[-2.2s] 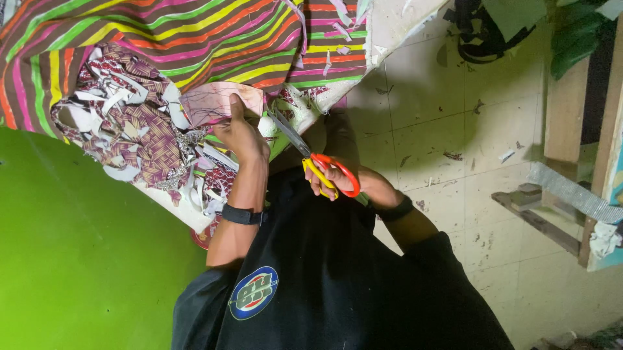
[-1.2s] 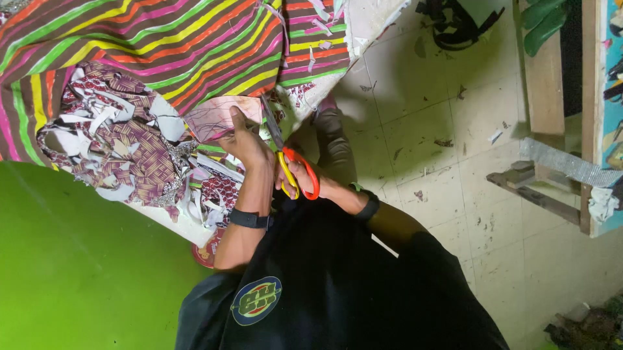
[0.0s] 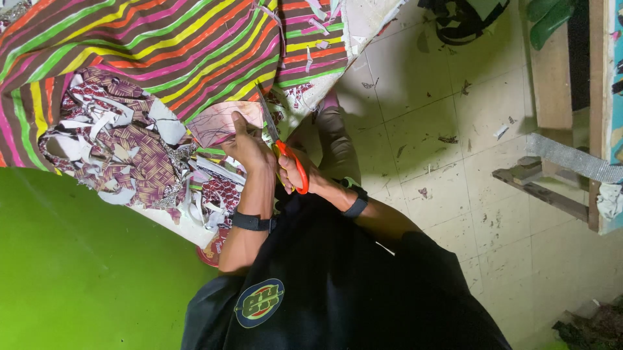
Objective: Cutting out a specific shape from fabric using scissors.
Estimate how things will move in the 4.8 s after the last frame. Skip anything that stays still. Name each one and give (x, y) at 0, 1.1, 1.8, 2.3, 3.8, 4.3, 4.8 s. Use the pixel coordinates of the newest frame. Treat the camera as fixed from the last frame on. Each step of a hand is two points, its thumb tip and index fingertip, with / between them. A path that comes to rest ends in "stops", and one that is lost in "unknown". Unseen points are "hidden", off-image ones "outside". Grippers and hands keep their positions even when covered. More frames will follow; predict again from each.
scissors with orange and yellow handles: (277, 143) (280, 142) (288, 139) (298, 128) (296, 122) (290, 126) (292, 127)
large brown fabric with colorful stripes: (185, 51) (179, 51) (193, 45) (230, 43) (236, 50) (237, 49) (234, 56)
left hand: (235, 114)/(230, 114) (238, 114)/(231, 114) (234, 108)/(227, 108) (237, 107)/(236, 108) (236, 123)/(224, 118) (236, 123)/(231, 121) (237, 128)/(229, 126)
right hand: (278, 157)/(283, 165) (284, 159)/(286, 166) (306, 151)/(289, 162) (322, 133)/(308, 149) (308, 128)/(314, 136) (302, 137)/(308, 138) (300, 139)/(311, 136)

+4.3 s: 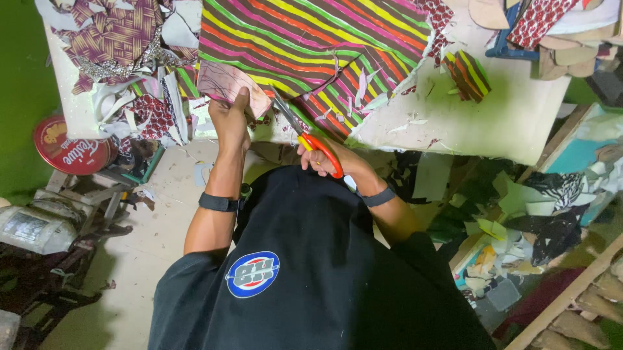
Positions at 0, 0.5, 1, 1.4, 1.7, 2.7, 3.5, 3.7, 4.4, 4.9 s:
scissors with orange and yellow handles: (303, 135) (299, 136) (298, 135) (297, 135) (297, 136) (296, 133) (293, 131) (290, 131) (290, 128) (288, 133)
left hand: (245, 89)/(240, 82) (243, 94)/(236, 85) (244, 93)/(237, 83) (244, 94)/(239, 87) (243, 94)/(239, 87) (246, 95)/(239, 82) (244, 95)/(235, 80) (247, 97)/(240, 83) (242, 99)/(234, 86) (238, 101)/(231, 90)
right hand: (315, 154)/(301, 152) (306, 152)/(300, 151) (310, 153)/(301, 155) (314, 152)/(299, 155) (312, 155)/(299, 156) (316, 154)/(300, 153) (308, 153)/(299, 153) (302, 153)/(295, 151) (299, 148)/(296, 148) (304, 147)/(292, 150)

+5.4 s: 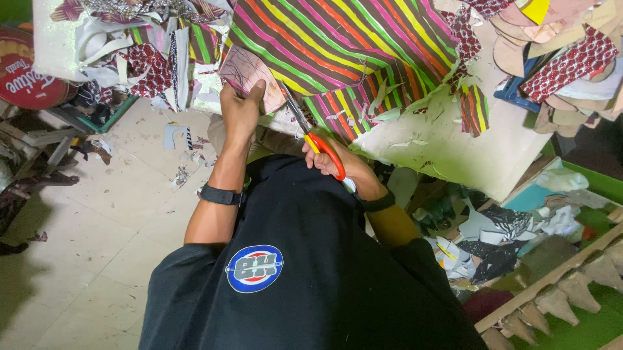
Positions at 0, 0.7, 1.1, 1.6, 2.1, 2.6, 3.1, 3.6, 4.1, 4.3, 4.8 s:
scissors with orange and yellow handles: (308, 134) (308, 134) (305, 133) (333, 136) (303, 83) (301, 81) (307, 81) (306, 81) (294, 86) (286, 86) (309, 140)
pink pattern template: (251, 76) (252, 75) (250, 73) (240, 66) (255, 86) (250, 90) (252, 88) (249, 91) (241, 85) stops
large brown fabric with colorful stripes: (333, 41) (333, 43) (334, 41) (326, 32) (332, 36) (327, 37) (331, 36) (334, 37) (332, 37) (331, 41) (333, 59)
left hand: (262, 83)/(258, 72) (263, 83)/(257, 71) (263, 86)/(256, 71) (250, 76)/(243, 64) (261, 88)/(255, 77) (229, 77)/(236, 68) (230, 76)/(244, 76) (250, 97)/(250, 109) (256, 95)/(251, 86) stops
right hand: (313, 160)/(305, 149) (309, 157)/(308, 150) (305, 156)/(307, 150) (329, 163)/(330, 156) (278, 101)/(290, 98) (275, 104)/(289, 102) (281, 100)/(293, 100) (280, 103)/(290, 98) (271, 105)/(284, 101) (268, 105)/(280, 101) (308, 149)/(310, 152)

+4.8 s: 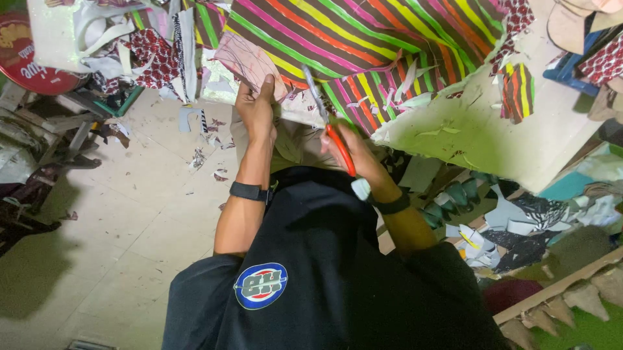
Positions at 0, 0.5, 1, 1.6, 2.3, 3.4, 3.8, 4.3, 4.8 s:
pink pattern template: (250, 64) (258, 64) (278, 84) (276, 81) (268, 67) stops
large brown fabric with colorful stripes: (355, 31) (349, 55) (367, 95) (366, 70) (372, 51) (377, 48) (376, 47) (375, 47) (371, 41)
left hand: (269, 78)/(260, 65) (277, 80)/(270, 69) (283, 81)/(279, 73) (283, 83)/(281, 74) (285, 80)/(282, 71) (287, 79)/(284, 73) (287, 80)/(284, 73) (286, 82)/(284, 76) (286, 82)/(283, 78)
right hand: (326, 134)/(328, 138) (326, 146)/(325, 151) (332, 138)/(330, 144) (320, 132)/(318, 138) (318, 131)/(316, 136) (319, 128)/(318, 138) (317, 128)/(320, 140) stops

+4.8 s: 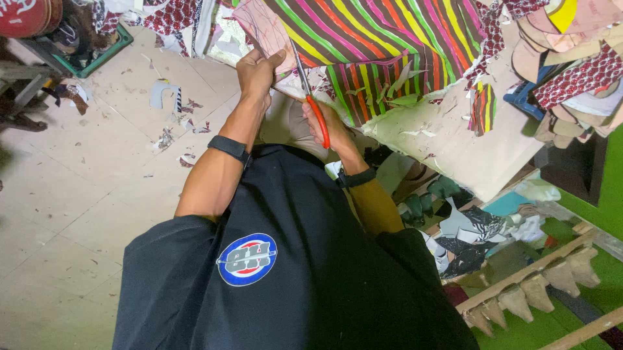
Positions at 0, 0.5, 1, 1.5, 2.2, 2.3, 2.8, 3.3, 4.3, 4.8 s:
scissors with orange and yellow handles: (310, 96) (308, 94) (308, 94) (308, 91) (307, 84) (307, 83) (309, 75) (311, 70) (300, 56) (302, 51)
pink pattern template: (265, 33) (265, 34) (266, 36) (266, 37) (264, 39) (263, 38) (262, 38) (261, 37) (259, 44) (260, 46)
large brown fabric with colorful stripes: (375, 27) (369, 23) (365, 21) (361, 18) (357, 14) (356, 12) (352, 2) outside outside outside
right hand: (306, 103)/(306, 118) (305, 103)/(304, 117) (307, 102)/(305, 116) (306, 97)/(303, 110) (308, 93)/(305, 108) (306, 103)/(306, 107) (311, 84)/(312, 96) (317, 68)/(317, 92) (313, 72)/(305, 58) (308, 63)/(315, 71)

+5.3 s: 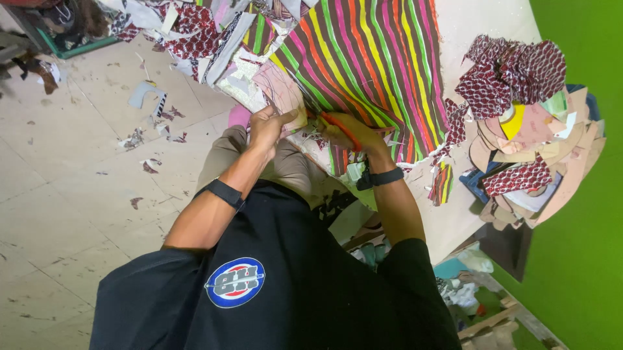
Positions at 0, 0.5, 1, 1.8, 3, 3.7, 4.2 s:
scissors with orange and yellow handles: (321, 114) (322, 116) (326, 119) (330, 124) (333, 112) (362, 128) (357, 117)
pink pattern template: (280, 93) (280, 96) (282, 95) (277, 98) (298, 106) (305, 100) (307, 98)
large brown fabric with colorful stripes: (368, 66) (367, 68) (371, 67) (357, 84) (376, 71) (386, 60) (395, 62)
left hand: (295, 114)/(293, 112) (294, 115)/(295, 107) (295, 114)/(295, 106) (291, 114)/(291, 110) (299, 101)/(292, 86) (309, 95)/(298, 81) (310, 94)/(302, 81)
right hand: (325, 135)/(320, 131) (326, 140)/(326, 136) (329, 138)/(335, 141) (312, 136)/(321, 133) (322, 130)/(327, 124) (368, 138)/(363, 148) (362, 128)/(359, 136)

